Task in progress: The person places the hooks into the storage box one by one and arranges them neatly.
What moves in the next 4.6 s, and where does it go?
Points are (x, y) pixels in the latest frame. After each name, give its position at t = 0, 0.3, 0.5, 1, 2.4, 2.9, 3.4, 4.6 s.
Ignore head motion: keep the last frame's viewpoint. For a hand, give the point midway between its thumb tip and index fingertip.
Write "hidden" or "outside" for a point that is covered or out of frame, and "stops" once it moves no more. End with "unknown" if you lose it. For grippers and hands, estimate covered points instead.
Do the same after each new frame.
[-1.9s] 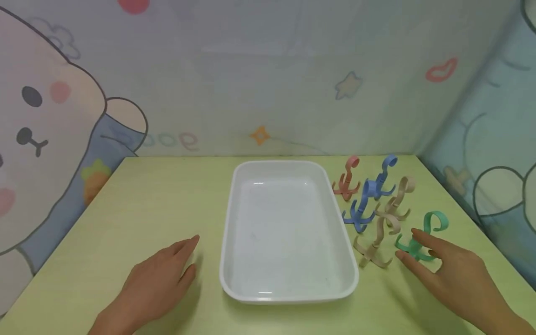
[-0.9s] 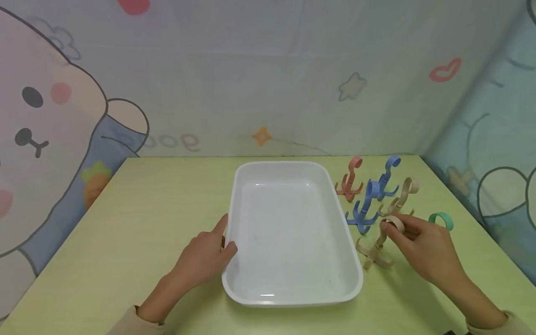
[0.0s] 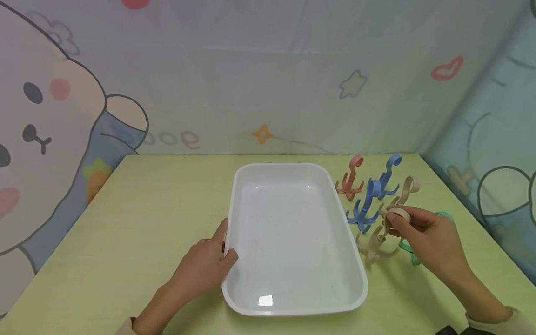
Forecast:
beige plastic multi-prong hook: (381, 235) (384, 235) (388, 229) (392, 220) (346, 204) (326, 199) (318, 195) (298, 191)
right hand: (379, 210) (382, 207) (386, 202) (391, 192) (344, 174) (321, 169) (312, 166) (294, 163)

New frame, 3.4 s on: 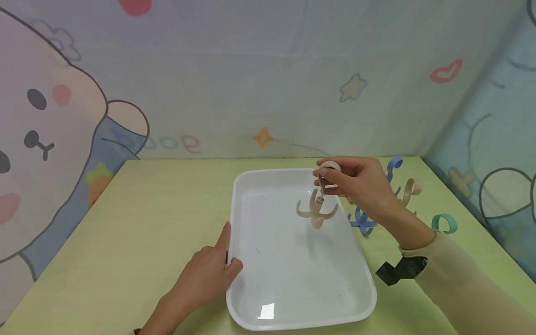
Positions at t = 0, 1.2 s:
beige plastic multi-prong hook: (320, 198) (300, 194)
right hand: (314, 168) (296, 166)

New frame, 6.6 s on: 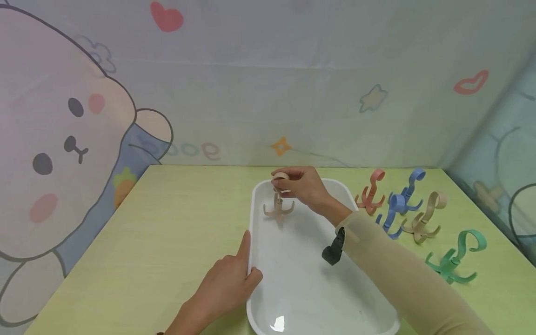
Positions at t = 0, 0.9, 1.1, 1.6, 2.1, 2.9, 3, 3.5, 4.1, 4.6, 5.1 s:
right hand: (270, 178) (267, 179) (267, 178) (266, 179) (269, 180) (288, 175) (291, 176) (309, 182) (319, 187) (337, 190) (353, 196)

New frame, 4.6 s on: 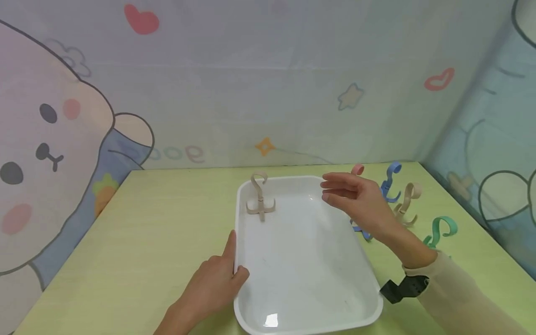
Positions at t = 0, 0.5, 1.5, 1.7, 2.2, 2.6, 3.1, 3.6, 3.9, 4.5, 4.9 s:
green plastic multi-prong hook: (435, 237) (435, 237) (435, 237) (435, 237) (435, 237) (435, 237) (435, 237) (435, 237) (435, 237) (435, 237) (440, 251)
right hand: (319, 186) (334, 191) (368, 206) (374, 208) (393, 215) (411, 219) (430, 218) (447, 216) (457, 215) (433, 215) (425, 218)

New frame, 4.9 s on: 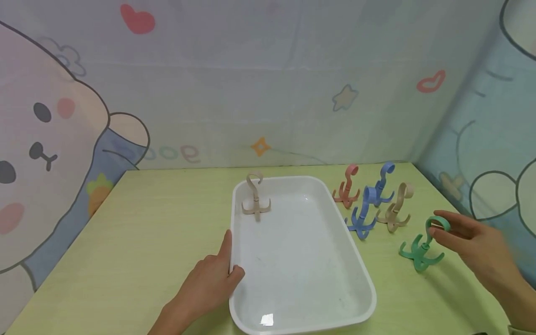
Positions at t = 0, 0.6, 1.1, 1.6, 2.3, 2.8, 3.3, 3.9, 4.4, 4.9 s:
green plastic multi-prong hook: (425, 245) (423, 245) (418, 245) (417, 243) (406, 236) (391, 227) (374, 221) (354, 210) (343, 206) (331, 202)
right hand: (418, 217) (411, 218) (411, 216) (412, 213) (403, 205) (391, 194) (377, 188) (356, 182) (342, 177) (328, 173)

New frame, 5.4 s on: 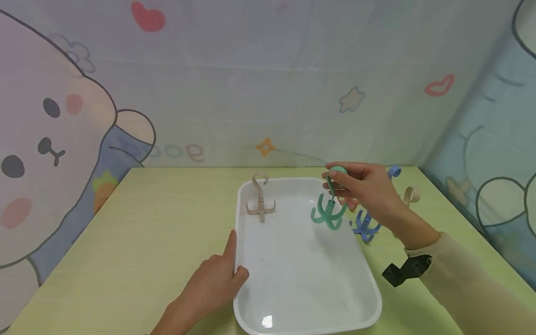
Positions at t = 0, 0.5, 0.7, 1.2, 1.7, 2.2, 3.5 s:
green plastic multi-prong hook: (331, 202) (324, 197) (321, 196) (314, 194) (311, 193) (308, 195) (302, 198)
right hand: (322, 170) (313, 168) (310, 167) (305, 165) (302, 165) (299, 168) (293, 174)

